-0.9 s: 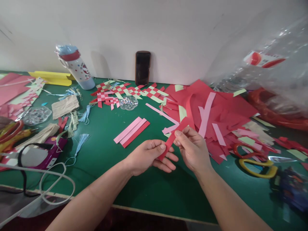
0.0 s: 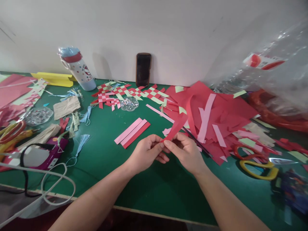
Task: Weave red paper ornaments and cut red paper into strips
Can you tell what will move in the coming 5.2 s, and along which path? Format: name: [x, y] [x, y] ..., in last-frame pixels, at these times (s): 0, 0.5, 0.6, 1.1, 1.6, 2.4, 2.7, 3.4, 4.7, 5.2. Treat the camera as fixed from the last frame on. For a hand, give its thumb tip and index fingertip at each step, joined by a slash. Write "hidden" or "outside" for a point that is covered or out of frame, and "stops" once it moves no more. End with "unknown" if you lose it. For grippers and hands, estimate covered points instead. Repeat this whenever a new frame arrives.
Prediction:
narrow red paper strip: [174, 129] [181, 130] [180, 130] [180, 130] [181, 132] [178, 131] [179, 131] [176, 136] [174, 138] [174, 139]
left hand: [170, 142]/[164, 145] [169, 142]/[164, 142] [168, 142]/[164, 143] [166, 140]/[164, 143] [167, 140]/[164, 144] [168, 142]/[166, 142] [166, 142]/[166, 146] [169, 146]/[166, 149] [165, 146]/[165, 153] [166, 146]/[166, 154]
right hand: [165, 140]/[169, 146] [171, 135]/[172, 139] [171, 135]/[171, 138] [171, 136]/[171, 139] [166, 139]/[166, 143] [167, 139]/[167, 142] [169, 138]/[169, 140] [177, 133]/[178, 137] [181, 131]/[182, 133] [183, 129]/[182, 134]

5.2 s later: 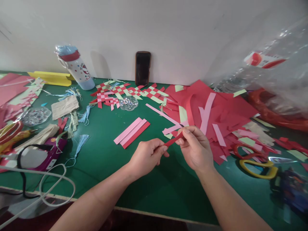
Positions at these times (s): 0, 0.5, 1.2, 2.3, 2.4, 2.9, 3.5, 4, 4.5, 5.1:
narrow red paper strip: [175, 139] [173, 138] [172, 137] [177, 135] [176, 135] [172, 130] [135, 128] stops
wider red paper strip: [189, 112] [189, 112] [189, 112] [189, 112] [189, 112] [189, 112] [189, 112] [191, 115] [205, 114] [167, 147]
left hand: [166, 146]/[166, 154] [166, 146]/[166, 153] [165, 145]/[165, 152] [163, 143]/[163, 150] [163, 143]/[164, 150] [155, 135]/[155, 140] [124, 130]/[124, 136] [133, 126]/[134, 121] [155, 136]/[154, 143] [162, 146]/[169, 129]
right hand: [184, 129]/[183, 134] [172, 135]/[173, 138] [167, 140]/[168, 139] [191, 124]/[192, 127] [193, 124]/[194, 125] [198, 120]/[192, 124] [208, 117]/[205, 118] [194, 124]/[196, 123] [199, 120]/[200, 122] [167, 156]/[169, 159]

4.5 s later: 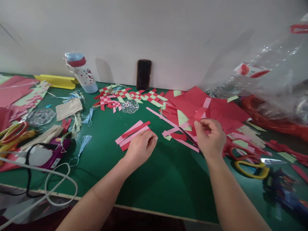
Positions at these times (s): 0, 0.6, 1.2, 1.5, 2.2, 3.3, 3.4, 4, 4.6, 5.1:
wider red paper strip: [199, 116] [166, 144] [165, 144] [168, 144] [169, 126] [168, 127] [168, 127] [165, 128] [168, 130] [167, 130]
left hand: [155, 136]/[154, 144] [162, 145]/[168, 130] [166, 141]/[168, 145] [166, 140]/[174, 149] [173, 150]/[170, 153] [171, 147]/[171, 147] [172, 147]/[172, 147] [171, 144]/[168, 143] [172, 148]/[164, 137] [170, 150]/[163, 136]
right hand: [195, 123]/[197, 124] [167, 154]/[169, 157] [167, 147]/[166, 146] [168, 144]/[167, 144] [181, 131]/[183, 131] [169, 138]/[170, 139] [168, 138]/[170, 139] [168, 137]/[169, 136] [164, 141]/[169, 148] [163, 142]/[169, 148]

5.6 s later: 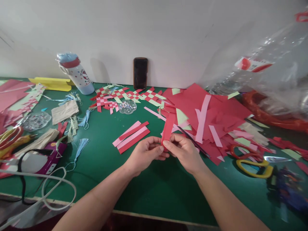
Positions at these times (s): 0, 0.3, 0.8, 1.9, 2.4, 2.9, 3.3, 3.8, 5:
wider red paper strip: [167, 132] [167, 132] [166, 131] [169, 132] [171, 132] [171, 134] [169, 134] [170, 141] [171, 139]
left hand: [169, 146]/[165, 144] [168, 145]/[164, 145] [169, 145]/[164, 143] [168, 149]/[163, 139] [165, 151]/[166, 147] [165, 152]/[168, 149] [165, 148]/[165, 154] [167, 152]/[165, 160] [166, 150]/[166, 157]
right hand: [164, 140]/[170, 148] [163, 141]/[169, 149] [162, 142]/[168, 149] [164, 142]/[166, 148] [168, 136]/[174, 144] [168, 137]/[174, 145] [164, 140]/[169, 147] [173, 134]/[179, 140] [165, 142]/[168, 146]

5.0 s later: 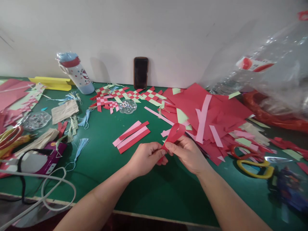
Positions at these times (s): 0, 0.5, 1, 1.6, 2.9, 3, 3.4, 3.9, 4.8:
wider red paper strip: [171, 139] [171, 143] [169, 142] [168, 146] [169, 147] [169, 146] [168, 145] [167, 145] [168, 148]
right hand: [166, 142]/[169, 146] [168, 139]/[170, 144] [164, 141]/[167, 145] [173, 137]/[178, 138] [176, 135]/[175, 134] [170, 142]/[169, 139] [166, 142]/[168, 147] [164, 141]/[167, 147] [179, 132]/[181, 138]

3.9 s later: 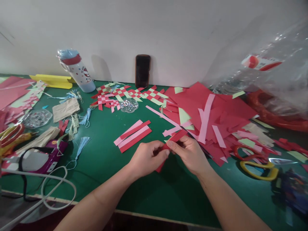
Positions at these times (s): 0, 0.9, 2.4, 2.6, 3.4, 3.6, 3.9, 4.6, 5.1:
wider red paper strip: [169, 145] [170, 148] [177, 140] [176, 140] [172, 141] [172, 141] [172, 143] [159, 136] [141, 135]
left hand: [167, 151]/[167, 155] [170, 151]/[166, 161] [170, 150]/[168, 156] [171, 150]/[167, 157] [169, 146]/[169, 153] [167, 147]/[168, 154] [165, 148]/[168, 156] [147, 142]/[148, 147] [132, 137]/[131, 141]
right hand: [166, 141]/[169, 147] [182, 132]/[183, 138] [180, 133]/[181, 134] [180, 133]/[181, 135] [170, 139]/[171, 144] [170, 138]/[172, 143] [182, 130]/[183, 133] [178, 129]/[178, 133] [168, 137]/[167, 139]

